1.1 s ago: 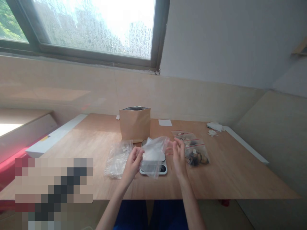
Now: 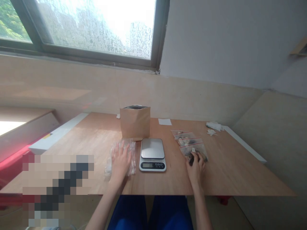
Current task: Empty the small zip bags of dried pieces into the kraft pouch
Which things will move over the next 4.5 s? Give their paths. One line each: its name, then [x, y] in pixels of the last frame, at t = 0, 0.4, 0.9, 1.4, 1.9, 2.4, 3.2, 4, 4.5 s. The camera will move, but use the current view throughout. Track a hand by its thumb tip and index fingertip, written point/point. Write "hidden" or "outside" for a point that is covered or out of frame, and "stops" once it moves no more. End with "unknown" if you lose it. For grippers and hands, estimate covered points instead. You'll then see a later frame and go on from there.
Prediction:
zip bag of dark and tan pieces: [197, 151] [200, 154] [164, 170] [148, 159] [149, 159] [160, 163] [151, 170] stops
left hand: [129, 154]/[129, 147] [128, 153]/[129, 146] [159, 167]/[154, 173] [147, 155]/[151, 162] [154, 162]/[153, 168] [143, 159]/[145, 169] unknown
right hand: [189, 158]/[190, 153] [203, 162]/[203, 159] [177, 155]/[175, 153] [150, 162]/[150, 161] [154, 162]/[152, 168] [178, 156]/[176, 161] [155, 166]/[150, 162] [152, 166]/[156, 154] [152, 166]/[151, 156]

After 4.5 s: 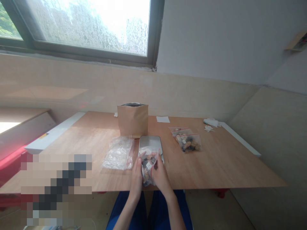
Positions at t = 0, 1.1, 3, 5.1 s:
zip bag of dark and tan pieces: [148, 167] [140, 162] hidden [130, 152]
left hand: [140, 159]/[145, 152] [131, 154]/[136, 148] unknown
right hand: [150, 162]/[149, 153] [139, 167]/[137, 162] [131, 99]/[130, 100] [127, 159]/[126, 153]

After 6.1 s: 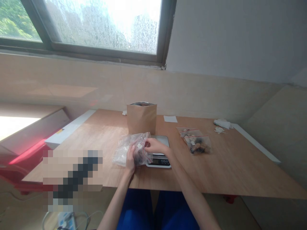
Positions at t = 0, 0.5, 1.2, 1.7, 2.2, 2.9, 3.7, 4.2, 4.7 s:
zip bag of dark and tan pieces: [141, 149] [142, 151] [145, 136] [147, 140] [144, 144] [138, 143] [139, 144] [138, 146] [147, 148]
handful of dark dried pieces: hidden hidden hidden hidden [146, 141] [139, 99] [144, 95] hidden hidden
right hand: [145, 149]/[142, 149] [140, 158]/[144, 162] [145, 139]/[144, 140] [143, 143]/[143, 147] [143, 144]/[140, 142] [138, 101]/[136, 98] [144, 96]/[143, 93] [145, 104]/[144, 103] [156, 136]/[155, 136]

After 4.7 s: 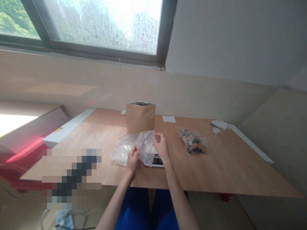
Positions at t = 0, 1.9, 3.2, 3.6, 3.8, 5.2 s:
zip bag of dark and tan pieces: [145, 148] [128, 147] stops
zip bag of brown dried slices: [196, 144] hidden [147, 147] [148, 147] [147, 147] [144, 156]
smartphone: [74, 176] [69, 166] [65, 171] stops
left hand: [139, 152]/[137, 154] [82, 157]/[65, 161] [150, 148]/[150, 154] [153, 150]/[153, 153] [153, 151]/[153, 157] [137, 151]/[143, 154]

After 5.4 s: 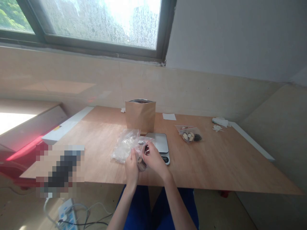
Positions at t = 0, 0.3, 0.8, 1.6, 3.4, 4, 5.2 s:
zip bag of brown dried slices: [142, 154] [141, 153] [136, 146] [137, 148] [137, 149] [145, 142] [130, 147]
handful of brown dried slices: [146, 149] [146, 148] [155, 134] [138, 96] hidden hidden hidden
handful of dark and tan dried pieces: hidden hidden hidden hidden [143, 154] [150, 146] [152, 96]
left hand: [135, 148]/[142, 153] [132, 145]/[141, 148] [127, 143]/[135, 142] [128, 145]/[137, 144] [128, 145]/[134, 143] [141, 149]/[139, 142] [122, 149]/[125, 150]
right hand: [138, 150]/[139, 146] [139, 149]/[141, 145] [152, 131]/[155, 130] [134, 96]/[136, 93] [139, 162]/[136, 153] [142, 146]/[141, 144] [147, 96]/[148, 94]

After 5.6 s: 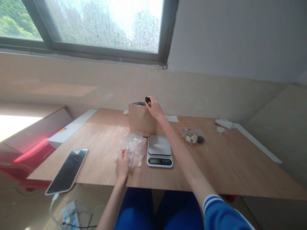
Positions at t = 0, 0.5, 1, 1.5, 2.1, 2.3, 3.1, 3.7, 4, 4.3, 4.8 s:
zip bag of brown dried slices: [134, 150] [134, 151] [134, 150] [133, 152] [140, 147] [140, 146] [132, 148] stops
zip bag of pale and black slices: [193, 137] [193, 137] [193, 137] [193, 137] [193, 137] [193, 137] [194, 137] [194, 140] [172, 150] [161, 151] [153, 149]
left hand: [126, 151]/[129, 153] [127, 152]/[129, 154] [127, 151]/[129, 153] [127, 153]/[128, 153] [131, 151]/[129, 145] [131, 150]/[126, 143] [134, 144]/[136, 136] [136, 145]/[138, 139] [157, 150]/[158, 142] [158, 151]/[154, 156] [154, 151]/[154, 157]
right hand: [146, 102]/[145, 98] [141, 104]/[143, 101] [142, 103]/[141, 103] [145, 140]/[144, 144] [144, 154]/[146, 148] [145, 157]/[147, 151] [187, 142]/[190, 136] [196, 141]/[197, 139] [185, 143]/[180, 142] [172, 147]/[175, 145] [155, 154]/[153, 156]

